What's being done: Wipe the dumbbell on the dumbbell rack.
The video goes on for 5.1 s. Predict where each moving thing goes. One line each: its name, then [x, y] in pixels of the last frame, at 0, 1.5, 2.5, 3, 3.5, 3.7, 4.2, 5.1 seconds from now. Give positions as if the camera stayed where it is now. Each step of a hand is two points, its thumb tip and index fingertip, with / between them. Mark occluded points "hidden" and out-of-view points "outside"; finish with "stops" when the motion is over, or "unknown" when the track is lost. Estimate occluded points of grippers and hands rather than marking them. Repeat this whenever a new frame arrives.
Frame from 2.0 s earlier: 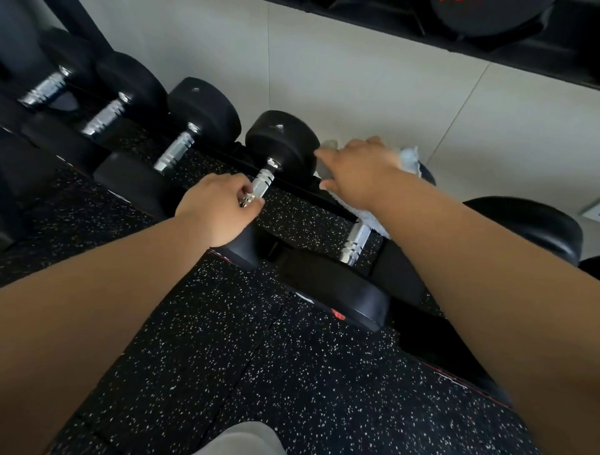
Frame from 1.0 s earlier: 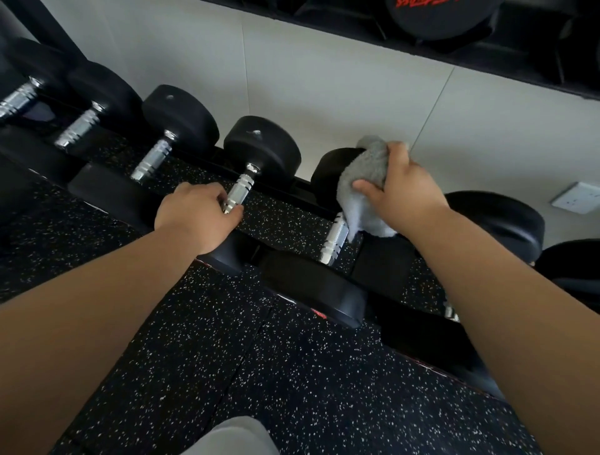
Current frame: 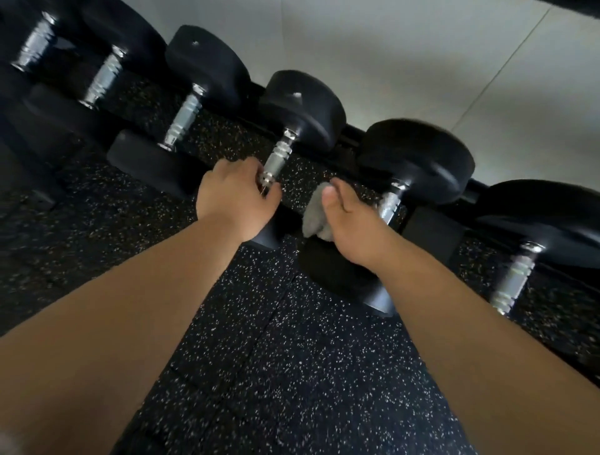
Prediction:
grey cleaning cloth: [318, 212] [289, 115] [296, 103] [292, 130] [274, 176] [270, 151] [274, 159] [286, 180]
left hand: [276, 180]/[259, 175] [279, 197]/[259, 184] [277, 199]/[257, 197] [207, 148]/[203, 142] [203, 162]/[191, 149] [204, 161]/[189, 151] stops
right hand: [325, 188]/[328, 178] [283, 122]/[301, 67] [305, 106]/[336, 85] [275, 137]/[306, 147] [261, 179]/[275, 195] [274, 131]/[279, 156] [277, 128]/[289, 156] [284, 186]/[285, 202]

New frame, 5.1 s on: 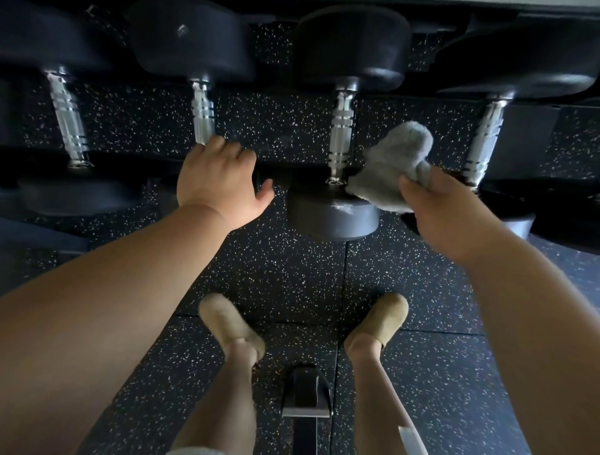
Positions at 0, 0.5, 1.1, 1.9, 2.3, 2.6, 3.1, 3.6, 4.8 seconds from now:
grey cleaning cloth: [392, 167] [303, 197] [337, 189] [316, 203] [346, 199] [332, 204] [351, 199] [314, 198] [171, 195]
left hand: [267, 179]/[237, 172] [264, 181]/[243, 174] [270, 181]/[244, 172] [247, 169]/[235, 161] [240, 171]/[227, 166] [241, 171]/[227, 167] [240, 173]/[228, 170] [237, 170]/[226, 167] [88, 158]/[89, 149]
right hand: [401, 179]/[397, 190] [278, 215]/[294, 177] [317, 209]/[347, 180] [331, 194]/[347, 193] [287, 216]/[290, 189] [336, 201]/[358, 192] [373, 170]/[357, 181] [297, 205]/[344, 178] [149, 203]/[182, 168]

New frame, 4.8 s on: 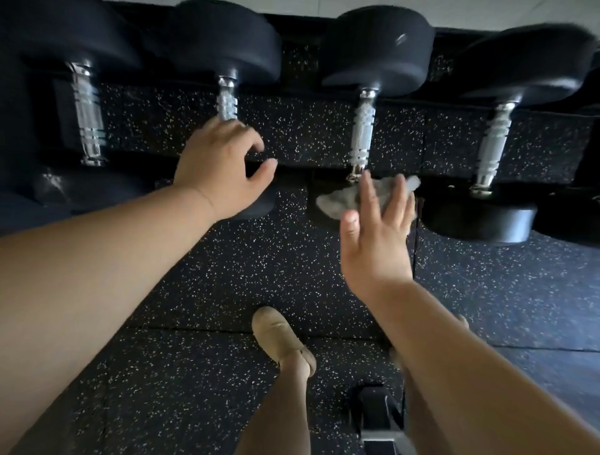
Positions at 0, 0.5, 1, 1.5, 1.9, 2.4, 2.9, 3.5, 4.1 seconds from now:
grey cleaning cloth: [361, 197] [337, 203] [344, 193] [327, 207] [350, 199] [366, 194] [371, 190] [352, 145] [349, 147]
left hand: [271, 159]/[255, 152] [273, 158]/[253, 161] [273, 160]/[253, 163] [273, 161]/[253, 166] stops
right hand: [349, 204]/[363, 171] [340, 204]/[378, 176] [378, 172]/[379, 185] [333, 200]/[359, 187] [386, 199]/[401, 179] [373, 180]/[397, 181] [390, 171]/[392, 176] [350, 152]/[373, 140] [345, 140]/[354, 132]

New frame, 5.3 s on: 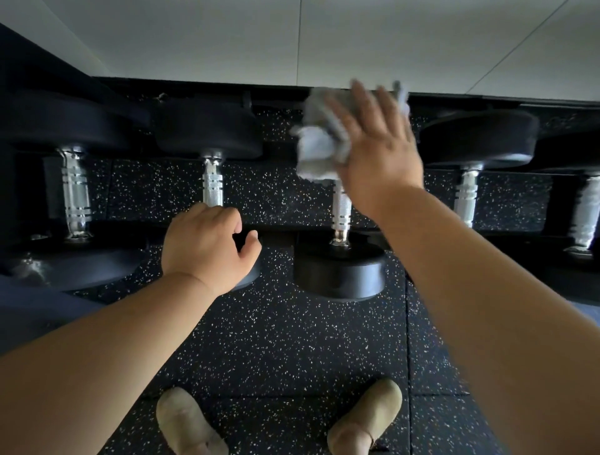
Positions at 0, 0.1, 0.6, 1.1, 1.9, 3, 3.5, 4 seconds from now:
grey cleaning cloth: [333, 131] [355, 142] [316, 129] [353, 126] [155, 276] [237, 234] [241, 238] [211, 208]
left hand: [252, 230]/[233, 237] [253, 231]/[235, 237] [253, 234]/[234, 238] [253, 233]/[233, 238] [97, 240]/[92, 235] [136, 251]/[112, 246] [141, 253]/[115, 246] [143, 254]/[114, 245]
right hand: [333, 159]/[331, 99] [361, 148]/[374, 97] [313, 155]/[302, 118] [361, 129]/[396, 118] [116, 310]/[154, 250] [249, 232]/[243, 251] [256, 237]/[248, 251] [209, 215]/[235, 216]

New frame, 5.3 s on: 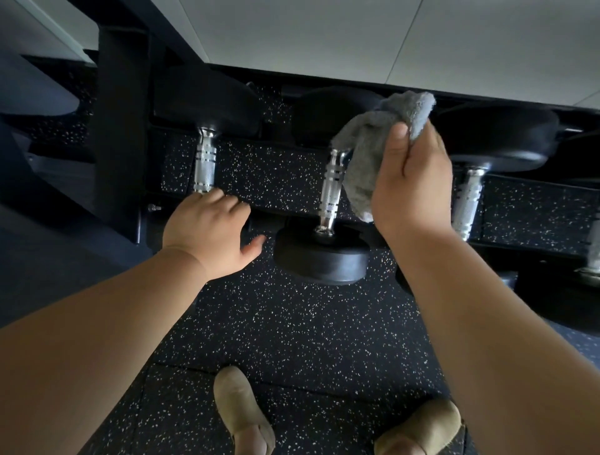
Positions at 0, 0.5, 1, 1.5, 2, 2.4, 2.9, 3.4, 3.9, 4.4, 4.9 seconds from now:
grey cleaning cloth: [375, 145] [332, 106] [327, 105] [334, 118] [247, 100] [173, 72] [199, 132] [156, 65] [201, 104] [174, 74] [209, 107]
left hand: [260, 235]/[230, 224] [259, 234]/[230, 224] [260, 236]/[231, 226] [261, 235]/[231, 225] [247, 230]/[230, 227] [9, 94]/[21, 84] outside outside outside outside outside
right hand: [405, 121]/[392, 137] [300, 123]/[302, 89] [314, 100]/[321, 74] [353, 98]/[377, 87] [242, 138]/[261, 81] [168, 99]/[182, 32] [182, 83]/[196, 58] [96, 85]/[121, 41] [198, 70]/[221, 69] [162, 81]/[193, 70] [222, 62]/[214, 79]

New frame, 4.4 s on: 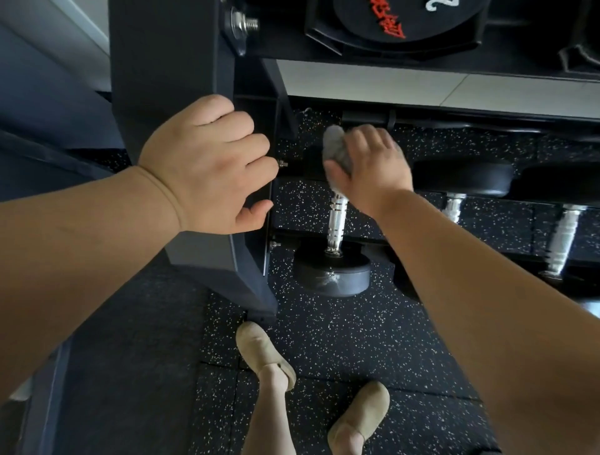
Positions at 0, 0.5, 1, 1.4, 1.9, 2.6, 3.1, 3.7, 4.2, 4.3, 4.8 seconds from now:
grey cleaning cloth: [337, 152] [360, 174] [360, 183] [351, 189] [333, 211] [349, 262] [343, 261] [317, 270] [323, 272] [329, 273] [338, 272]
left hand: [270, 181]/[245, 161] [269, 180]/[242, 162] [267, 180]/[243, 162] [267, 180]/[244, 160] [268, 178]/[243, 159] [272, 184]/[246, 163] [272, 197]/[243, 173] [270, 194]/[244, 168] [272, 197]/[242, 170] stops
right hand: [333, 161]/[348, 146] [379, 142]/[363, 152] [342, 194]/[385, 172] [359, 186]/[383, 184] [331, 213]/[337, 224] [364, 264]/[367, 253] [346, 276]/[364, 257] [322, 270]/[349, 249] [296, 274]/[353, 280] [313, 261]/[366, 280] [327, 258]/[355, 295]

